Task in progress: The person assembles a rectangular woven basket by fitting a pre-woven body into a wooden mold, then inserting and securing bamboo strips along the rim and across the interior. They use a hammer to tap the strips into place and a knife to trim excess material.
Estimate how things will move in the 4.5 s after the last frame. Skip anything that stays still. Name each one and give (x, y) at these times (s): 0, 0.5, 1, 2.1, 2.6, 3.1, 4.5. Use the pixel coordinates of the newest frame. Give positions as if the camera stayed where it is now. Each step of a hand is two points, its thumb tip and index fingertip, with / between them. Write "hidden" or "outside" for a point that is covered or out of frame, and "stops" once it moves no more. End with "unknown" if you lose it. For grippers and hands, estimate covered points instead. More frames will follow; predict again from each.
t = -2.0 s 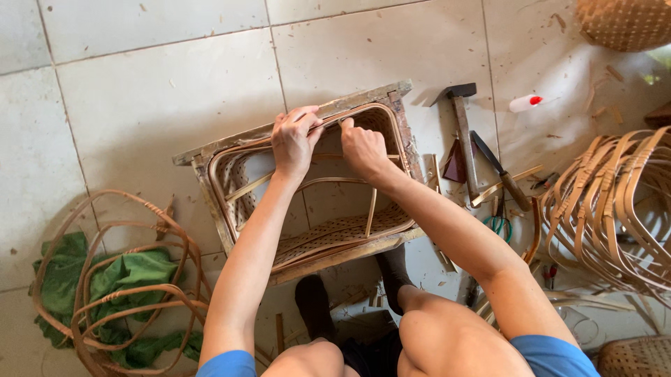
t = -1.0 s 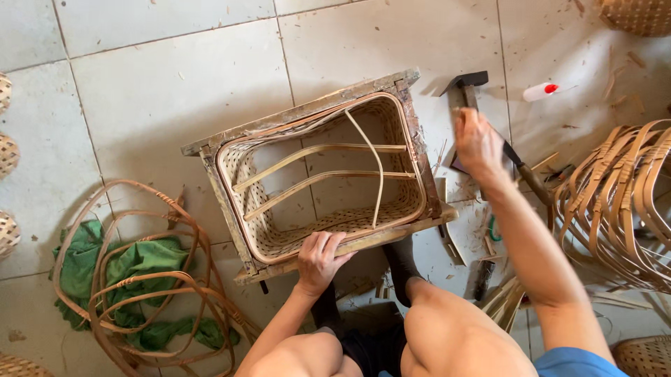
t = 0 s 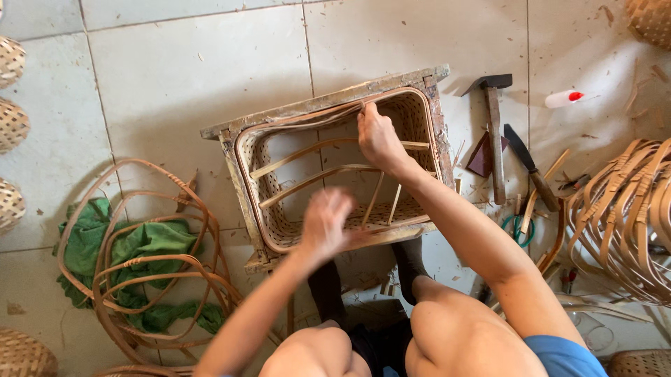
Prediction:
wooden mold with woven basket: (337, 171) (337, 166) (340, 166) (327, 169) (342, 166) (353, 165) (350, 165)
bamboo strip: (380, 183) (380, 178) (381, 173) (374, 168) stops
left hand: (355, 222)/(350, 200) (332, 118)/(329, 109) (334, 109)/(332, 105) (337, 250)/(328, 231) (341, 251)/(334, 232) (350, 243)/(337, 227) (316, 115)/(315, 112)
right hand: (362, 114)/(364, 119) (364, 121)/(368, 116) (362, 121)/(364, 116) (453, 159)/(466, 158) (464, 124)/(466, 114) (352, 97)/(348, 103) (342, 131)/(345, 125)

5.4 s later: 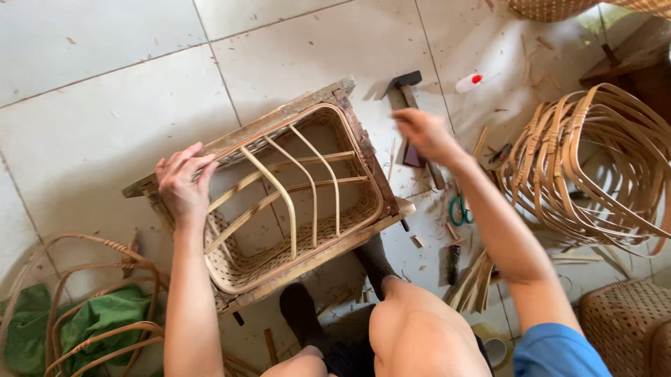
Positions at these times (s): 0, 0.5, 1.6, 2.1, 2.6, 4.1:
wooden mold with woven basket: (283, 199) (291, 206) (302, 195) (300, 195) (297, 198) (305, 193)
bamboo strip: hidden hidden (289, 228) (293, 224) (290, 225) (270, 217)
hammer with wooden handle: (417, 120) (417, 120) (417, 120) (417, 120) (417, 120) (446, 153)
left hand: (214, 162)/(210, 158) (212, 182)/(207, 176) (236, 169)/(233, 166) (234, 170)/(231, 166) (229, 175)/(227, 170) (226, 178)/(220, 164)
right hand: (399, 126)/(396, 114) (470, 206)/(453, 196) (255, 170)/(261, 170) (265, 176)/(265, 170) (261, 181)/(260, 175) (471, 157)/(454, 166)

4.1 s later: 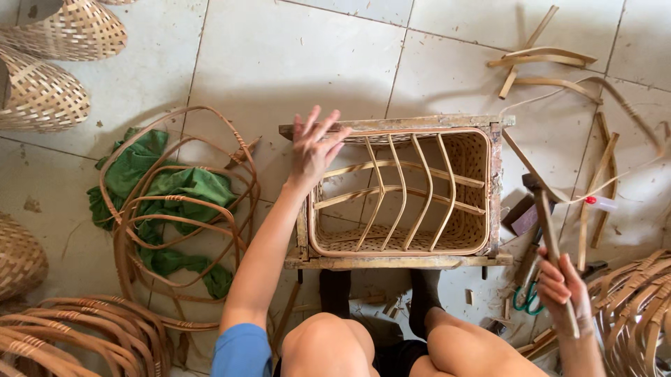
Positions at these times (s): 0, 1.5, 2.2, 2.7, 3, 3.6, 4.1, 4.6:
wooden mold with woven basket: (398, 193) (387, 194) (384, 194) (386, 195) (382, 193) (373, 190) (386, 189) (398, 188)
hammer with wooden handle: (549, 236) (484, 161) (443, 155) (512, 177) (515, 220) (492, 292) (415, 283) (354, 260)
left hand: (344, 140)/(351, 126) (346, 140)/(357, 132) (348, 139)/(357, 133) (345, 137)/(352, 132) (329, 164)/(336, 137) (301, 247)/(282, 230) (298, 237)/(294, 227) (280, 227)/(290, 218)
right hand: (566, 254)/(544, 253) (494, 207)/(499, 185) (464, 198)/(468, 168) (515, 224)/(530, 198) (512, 267)/(528, 243) (495, 335)/(508, 312) (456, 322)/(443, 283) (409, 283)/(385, 256)

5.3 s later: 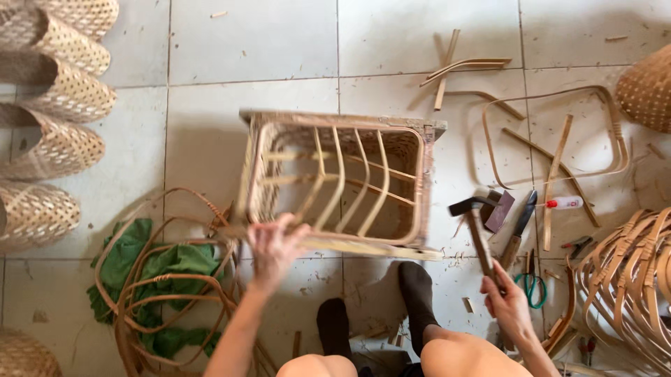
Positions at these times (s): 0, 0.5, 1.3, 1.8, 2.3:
wooden mold with woven basket: (335, 183) (318, 139) (234, 53) (206, 27) (220, 64)
hammer with wooden handle: (477, 239) (453, 242) (462, 256) stops
bunch of bamboo strips: (456, 68) (456, 68) (456, 68) (486, 113) (501, 196)
left hand: (311, 246)/(305, 228) (383, 217)/(395, 182) (260, 142)/(249, 107) (211, 119)/(201, 82) (307, 229)/(304, 205)
right hand: (485, 281)/(492, 259) (454, 279)/(465, 261) (450, 95)/(441, 65) (465, 119)/(466, 105) (484, 213)/(483, 193)

